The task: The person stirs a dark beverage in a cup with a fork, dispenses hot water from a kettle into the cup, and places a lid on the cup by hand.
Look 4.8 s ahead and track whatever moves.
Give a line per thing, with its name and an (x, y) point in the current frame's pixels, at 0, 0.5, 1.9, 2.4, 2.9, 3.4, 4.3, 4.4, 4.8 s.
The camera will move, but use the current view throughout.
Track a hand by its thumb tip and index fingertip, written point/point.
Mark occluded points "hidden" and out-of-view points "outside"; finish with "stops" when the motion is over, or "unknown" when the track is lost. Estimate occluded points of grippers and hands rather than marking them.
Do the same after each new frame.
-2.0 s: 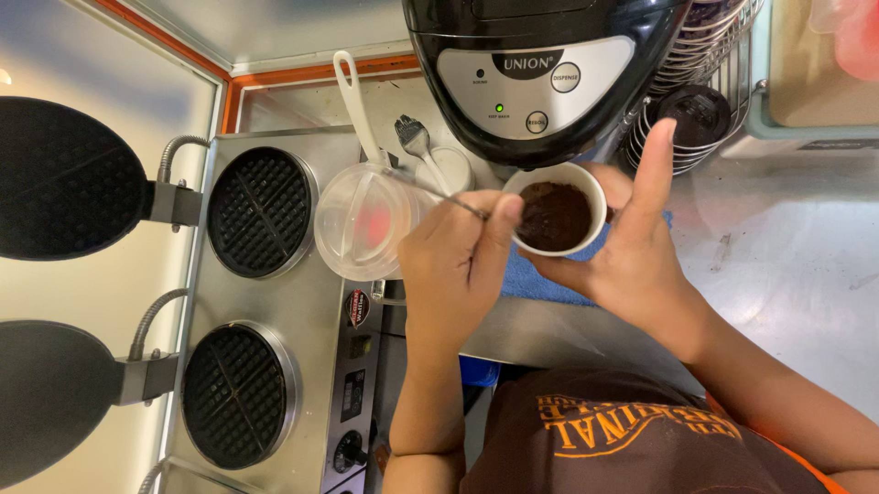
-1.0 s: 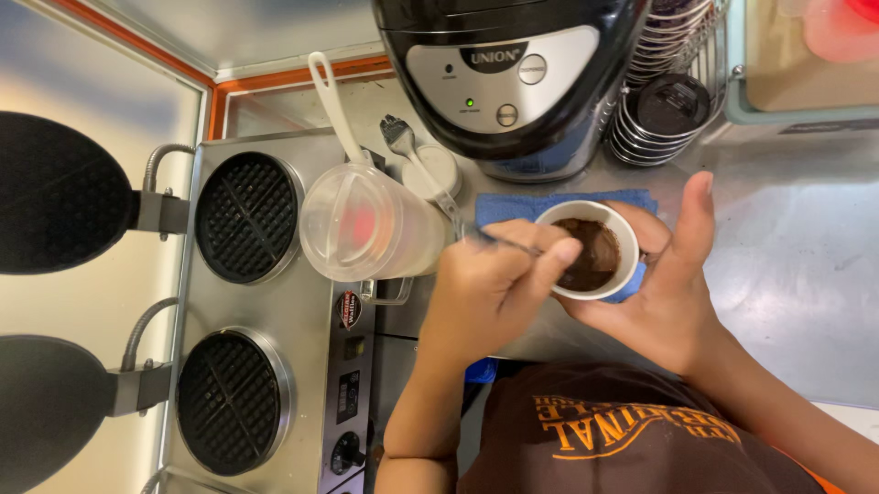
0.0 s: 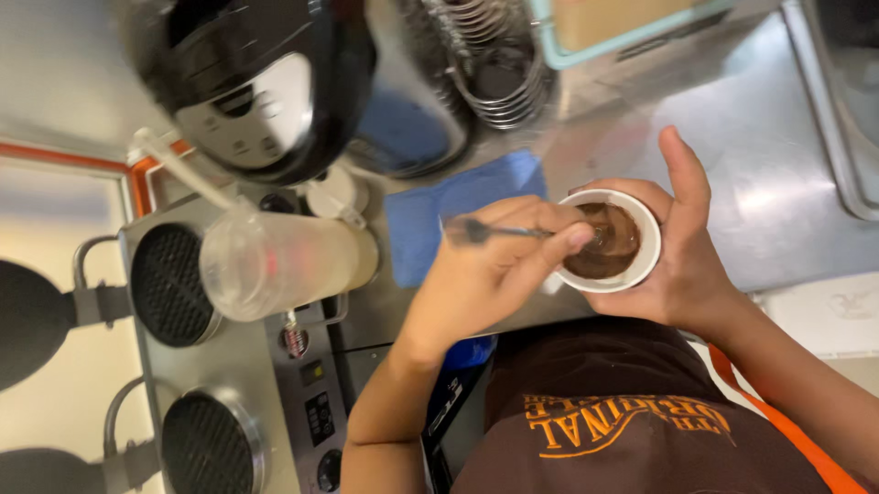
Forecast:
paper cup with white rim: (606, 242) (720, 238) (762, 264) (761, 264) (732, 244) (722, 238) (718, 226) (703, 224) (716, 219)
long metal stirring fork with twisted stem: (525, 233) (695, 231) (748, 265) (819, 292) (683, 184) (666, 217) (703, 214) (660, 174) (722, 206)
left hand: (574, 245)/(579, 237) (756, 259)/(758, 247) (818, 269)/(830, 266) (850, 278)/outside (759, 205)/(740, 216) (745, 215)/(718, 240) (773, 228)/(755, 227) (709, 203)/(653, 225) (784, 240)/(757, 237)
right hand: (579, 288)/(671, 142) (697, 293)/(707, 196) (762, 327)/(738, 220) (730, 317)/(725, 200) (730, 305)/(724, 195) (724, 299)/(721, 190) (697, 284)/(705, 178) (689, 283)/(703, 179) (683, 276)/(697, 173)

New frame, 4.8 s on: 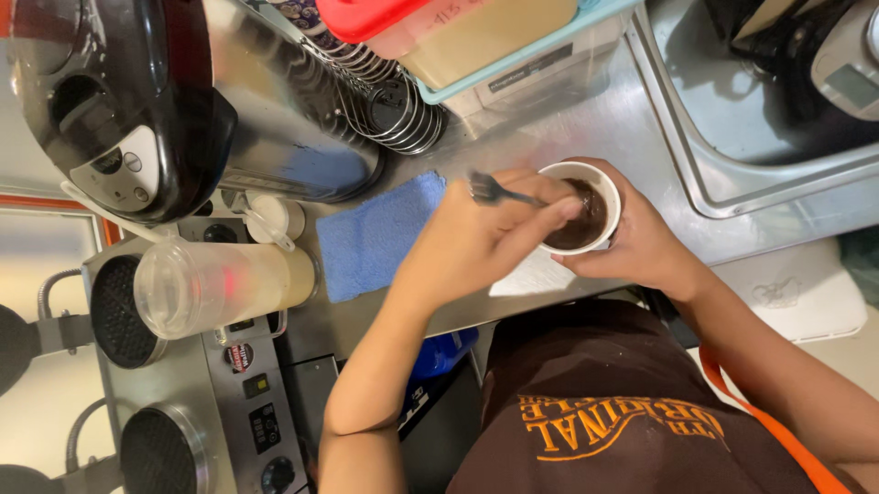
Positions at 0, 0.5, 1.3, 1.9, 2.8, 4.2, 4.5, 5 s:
paper cup with white rim: (580, 209) (587, 207) (600, 222) (575, 238) (572, 244) (557, 236) (566, 232) (570, 224)
long metal stirring fork with twisted stem: (522, 198) (514, 198) (514, 222) (489, 223) (481, 254) (460, 227) (478, 255) (499, 259)
left hand: (568, 219)/(558, 219) (559, 226)/(535, 235) (571, 243)/(553, 248) (529, 237)/(523, 241) (529, 261)/(518, 279) (501, 232)/(489, 250) (528, 243)/(522, 236) (542, 266)/(542, 256)
right hand: (560, 263)/(559, 170) (577, 263)/(572, 166) (622, 208)/(568, 194) (603, 201)/(549, 208) (604, 201)/(550, 204) (593, 196)/(531, 207) (592, 196)/(533, 204) (582, 200)/(533, 207)

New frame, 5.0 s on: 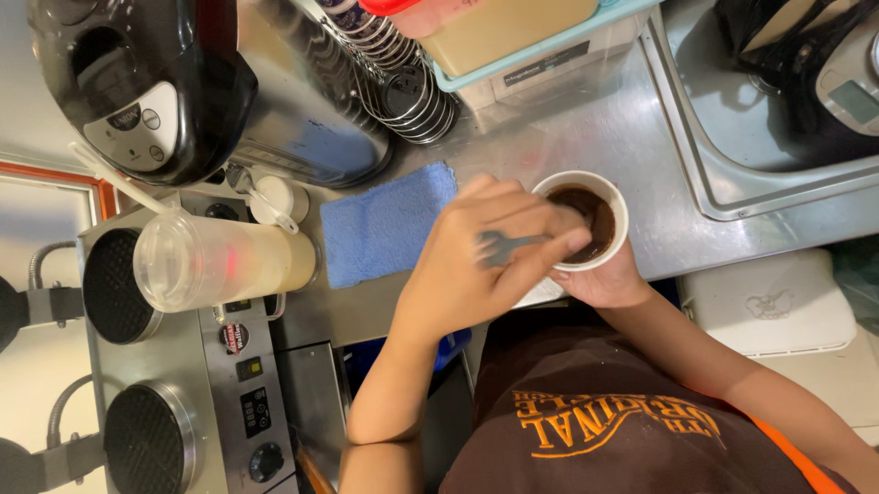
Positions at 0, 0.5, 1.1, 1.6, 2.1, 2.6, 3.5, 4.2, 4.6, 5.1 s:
paper cup with white rim: (582, 221) (577, 224) (574, 218) (575, 211) (576, 201) (574, 203) (340, 237) (286, 214) (299, 211) (308, 210)
long metal stirring fork with twisted stem: (525, 242) (461, 173) (473, 189) (480, 212) (438, 287) (478, 301) (171, 257) (119, 236) (137, 245) (136, 240)
left hand: (569, 250)/(569, 241) (520, 181)/(527, 188) (519, 194)/(518, 197) (542, 202)/(534, 202) (501, 212)/(498, 208) (520, 227)/(523, 222) (199, 251)/(208, 254) (159, 207)/(127, 164) (161, 209)/(134, 162) (159, 202)/(129, 155)
right hand: (596, 198)/(546, 202) (628, 214)/(534, 193) (577, 203)/(536, 219) (573, 201)/(546, 207) (577, 196)/(542, 205) (581, 194)/(546, 205) (343, 224)/(318, 248) (285, 189)/(262, 222) (295, 188)/(276, 217) (303, 188)/(285, 215)

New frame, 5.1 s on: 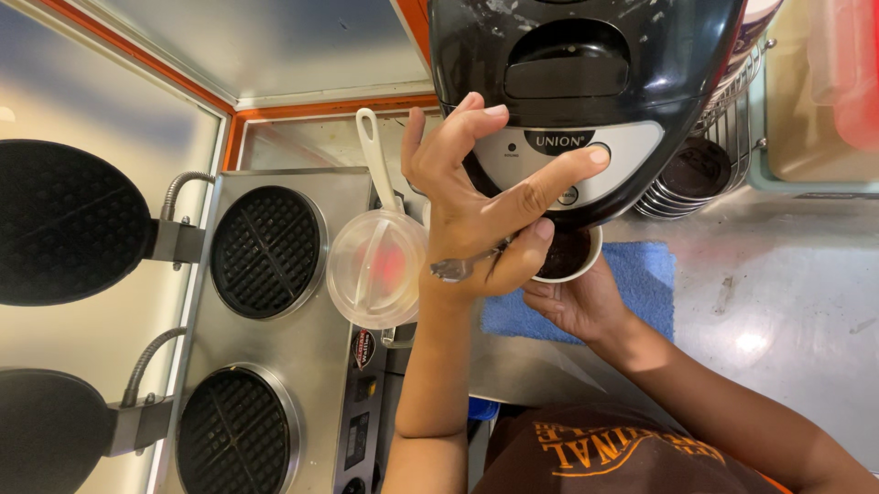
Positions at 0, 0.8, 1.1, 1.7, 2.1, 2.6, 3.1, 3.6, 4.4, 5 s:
paper cup with white rim: (566, 250) (569, 250) (567, 250) (556, 245) (553, 229) (539, 222) (534, 223) (587, 256) (768, 356) (777, 362)
long metal stirring fork with twisted stem: (486, 254) (480, 261) (475, 264) (456, 280) (465, 287) (457, 270) (452, 276) (504, 330) (792, 371) (823, 357)
left hand: (541, 218)/(583, 157) (542, 227)/(577, 161) (541, 227)/(574, 162) (520, 243)/(473, 147) (577, 284)/(465, 193) (569, 262)/(466, 181) (559, 260)/(469, 185) (601, 317)/(539, 258) (828, 383)/(824, 374) (854, 385)/(824, 383)
right hand: (567, 220)/(533, 242) (576, 217)/(530, 236) (574, 217)/(526, 236) (573, 215)/(520, 241) (574, 195)/(534, 225) (564, 205)/(518, 203) (530, 267)/(551, 187) (574, 304)/(610, 219) (739, 377)/(796, 338) (755, 388)/(798, 339)

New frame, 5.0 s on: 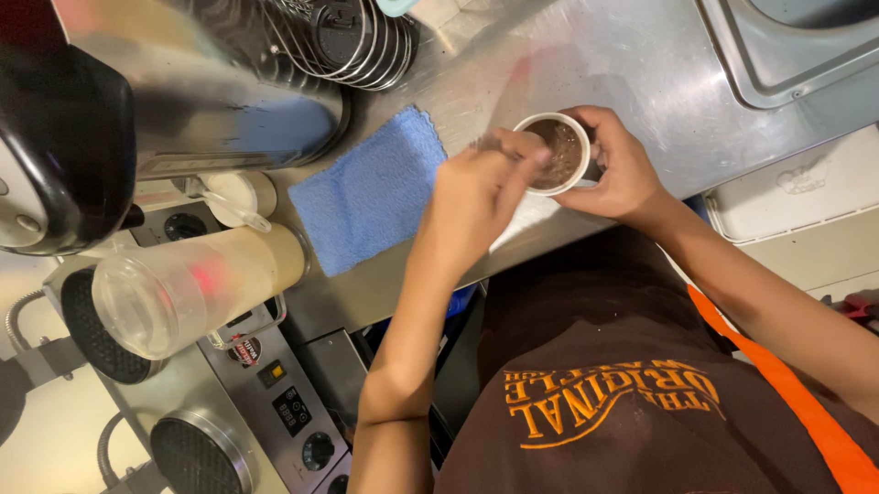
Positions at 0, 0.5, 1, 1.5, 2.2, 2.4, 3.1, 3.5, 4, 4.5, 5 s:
long metal stirring fork with twisted stem: (503, 148) (510, 148) (497, 148) (490, 139) (491, 133) (489, 132) (491, 130) (492, 139) (491, 133) stops
left hand: (543, 158)/(525, 172) (534, 145)/(517, 156) (526, 150)/(519, 150) (529, 137)/(519, 149) (529, 139)/(515, 153) (525, 136)/(516, 143) (527, 138)/(524, 140) (533, 141)/(530, 145) (528, 137)/(515, 153) (525, 136)/(515, 148) (523, 134)/(519, 130)
right hand: (548, 193)/(562, 116) (549, 197)/(553, 121) (551, 196)/(547, 114) (531, 196)/(552, 102) (533, 192)/(551, 92) (543, 192)/(550, 87) (541, 192)/(552, 81) (541, 191)/(563, 72) (539, 193)/(569, 71) (528, 186)/(576, 54) (535, 188)/(583, 69)

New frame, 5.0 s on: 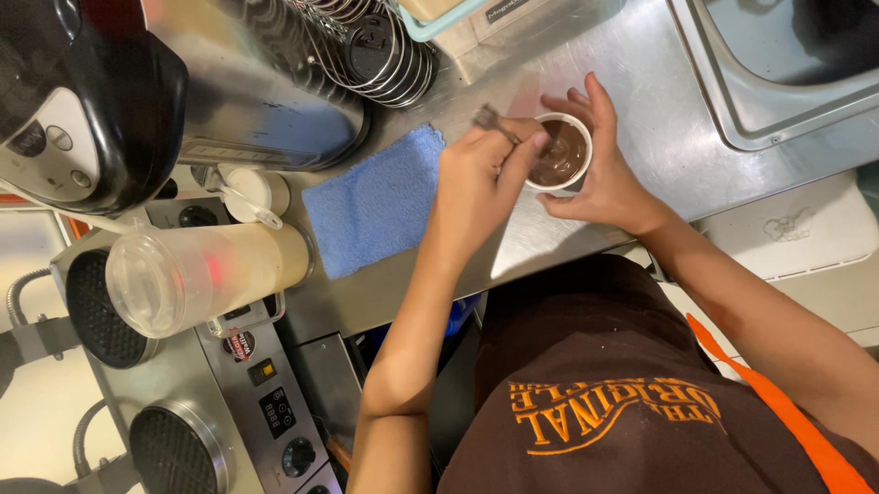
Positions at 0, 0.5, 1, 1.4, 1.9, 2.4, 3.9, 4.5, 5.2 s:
paper cup with white rim: (558, 154) (555, 154) (549, 153) (550, 152) (549, 150) (548, 145) (541, 151) stops
long metal stirring fork with twisted stem: (508, 134) (509, 129) (507, 129) (510, 140) (507, 136) (503, 143) (490, 132) (469, 120) (478, 118)
left hand: (539, 141)/(535, 138) (536, 137)/(534, 133) (531, 133)/(530, 125) (545, 141)/(545, 135) (542, 137)/(527, 148) (536, 137)/(533, 136) (519, 127)/(508, 145) (507, 119)/(512, 121) (507, 119)/(509, 117)
right hand: (543, 200)/(594, 91) (532, 195)/(604, 72) (539, 194)/(596, 74) (540, 194)/(594, 78) (518, 192)/(600, 65) (533, 182)/(599, 71) (518, 196)/(583, 79) (519, 197)/(585, 77) (516, 198)/(576, 80)

